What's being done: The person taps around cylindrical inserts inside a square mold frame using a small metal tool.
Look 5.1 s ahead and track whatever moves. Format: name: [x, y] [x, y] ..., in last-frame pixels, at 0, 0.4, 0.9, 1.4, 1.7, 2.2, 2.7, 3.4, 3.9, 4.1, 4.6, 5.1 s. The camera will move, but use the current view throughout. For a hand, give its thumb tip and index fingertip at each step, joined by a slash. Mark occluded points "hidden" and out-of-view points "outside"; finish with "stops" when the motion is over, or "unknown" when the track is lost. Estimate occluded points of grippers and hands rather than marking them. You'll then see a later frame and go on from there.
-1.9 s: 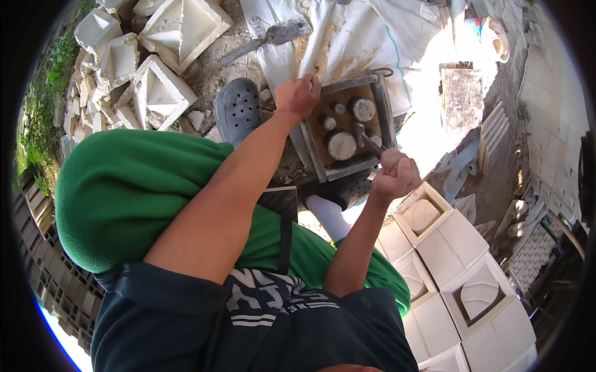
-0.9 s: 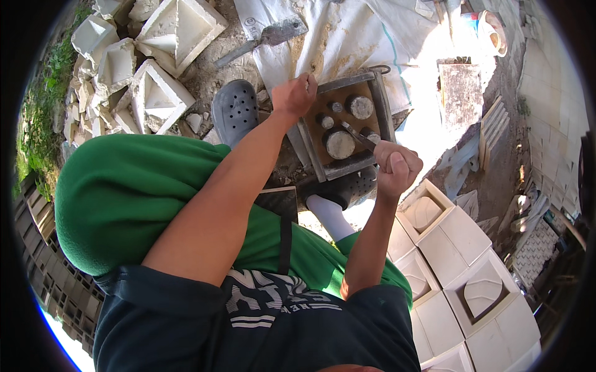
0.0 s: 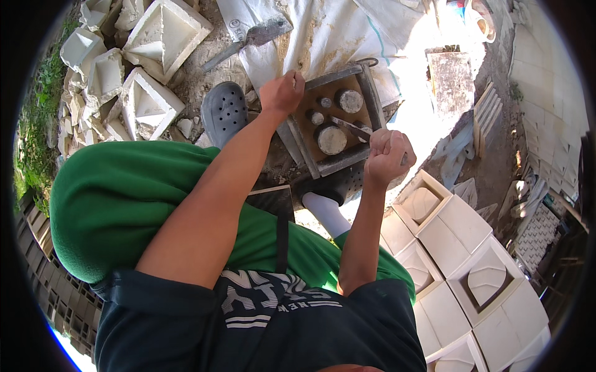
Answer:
small metal tamping tool: [357, 131] [366, 128] [363, 128] [356, 128] [357, 130] [335, 144] [330, 148] [350, 139] [355, 131] [351, 127] [353, 117] [360, 120]
right hand: [403, 139]/[393, 160] [405, 127]/[396, 148] [401, 133]/[388, 148] [364, 132]/[365, 146] [386, 108]/[370, 126] [355, 151]/[348, 164] [350, 174]/[343, 184] [386, 143]/[369, 157] [391, 137]/[378, 156] [379, 122]/[370, 143] [377, 123]/[366, 132] [392, 122]/[386, 140]

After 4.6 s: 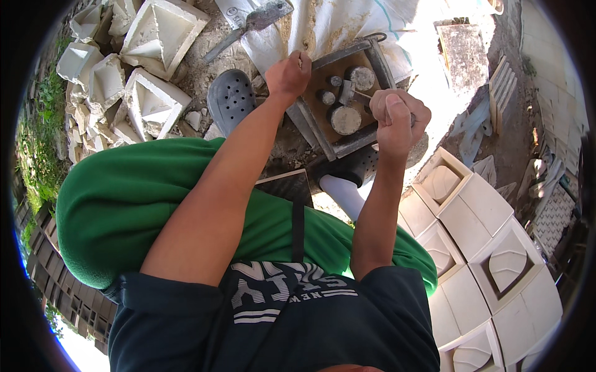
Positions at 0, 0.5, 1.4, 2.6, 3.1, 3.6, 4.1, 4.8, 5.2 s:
small metal tamping tool: [362, 95] [371, 97] [367, 97] [361, 105] [353, 101] [338, 95] [335, 93] [343, 94] [367, 106]
right hand: [389, 100]/[378, 110] [405, 98]/[400, 118] [407, 97]/[392, 119] [390, 114]/[383, 123] [389, 113]/[379, 123] [360, 99]/[355, 107] [355, 84]/[352, 93] [366, 91]/[361, 103] [398, 112]/[394, 128]

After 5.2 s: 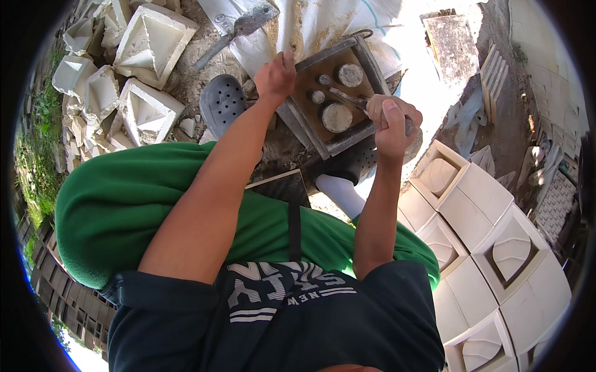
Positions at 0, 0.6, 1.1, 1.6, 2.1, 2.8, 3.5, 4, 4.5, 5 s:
small metal tamping tool: [355, 101] [364, 100] [352, 98] [348, 97] [345, 99] [338, 98] [333, 93] [348, 98] [350, 104] [356, 102]
right hand: [386, 105]/[383, 121] [387, 100]/[378, 114] [362, 103]/[359, 110] [365, 99]/[362, 109] [363, 103]/[360, 113] [358, 105]/[359, 113] [357, 100]/[355, 106] [394, 87]/[383, 112] [372, 114]/[371, 124] [376, 113]/[374, 123]

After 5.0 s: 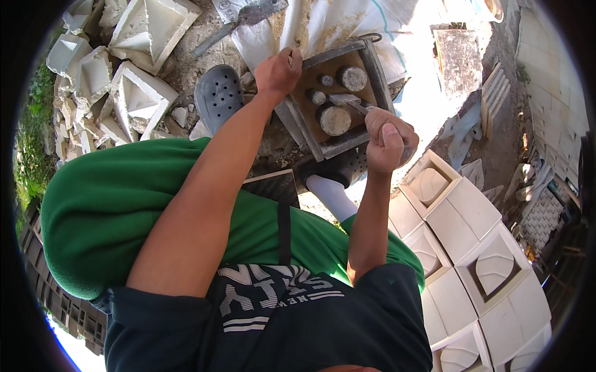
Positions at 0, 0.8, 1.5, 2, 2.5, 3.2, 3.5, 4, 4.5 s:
small metal tamping tool: [359, 107] [357, 110] [353, 101] [350, 101] [365, 107] [366, 124] [370, 127] [400, 114] [390, 112]
right hand: [379, 121]/[375, 130] [374, 125]/[372, 133] [385, 105]/[374, 122] [388, 96]/[375, 115] [411, 109]/[400, 127] [408, 134]/[392, 148] [405, 130]/[389, 144] [454, 122]/[433, 137] [432, 111]/[417, 132]

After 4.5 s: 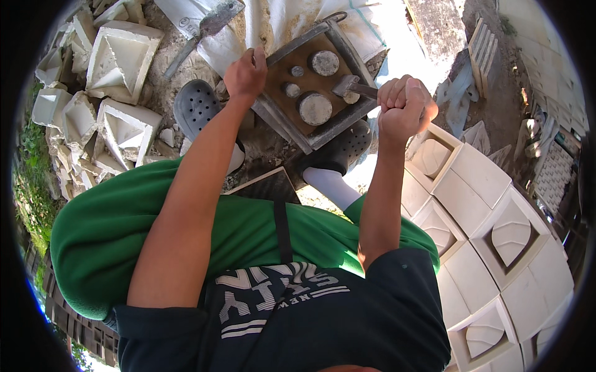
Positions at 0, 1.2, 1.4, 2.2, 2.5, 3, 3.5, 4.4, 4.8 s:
right hand: [412, 81]/[400, 107] [404, 71]/[398, 93] [408, 78]/[402, 101] [401, 83]/[396, 108] [402, 89]/[392, 106] [395, 73]/[385, 85] [389, 71]/[376, 84] [387, 73]/[374, 81] [396, 84]/[385, 101]

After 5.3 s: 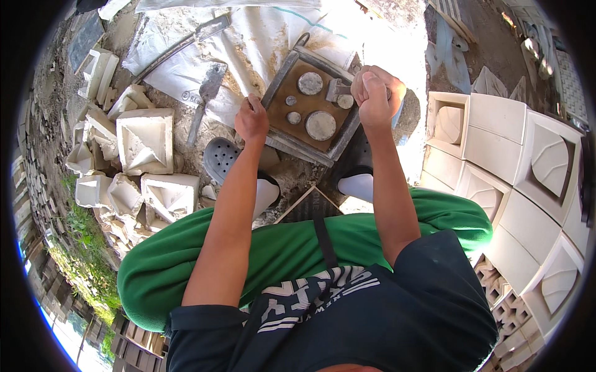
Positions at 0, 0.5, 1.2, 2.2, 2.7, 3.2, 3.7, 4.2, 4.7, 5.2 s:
small metal tamping tool: [345, 89] [343, 89] [333, 88] [338, 92] [330, 90] [322, 103] [328, 99] [324, 105] [320, 106] [329, 106]
right hand: [359, 72]/[354, 89] [365, 72]/[369, 93] [355, 71]/[353, 91] [374, 74]/[374, 95] [366, 69]/[368, 90] [359, 79]/[359, 98] [364, 82]/[365, 100] [357, 82]/[358, 104] [351, 77]/[352, 99] [362, 80]/[364, 104]

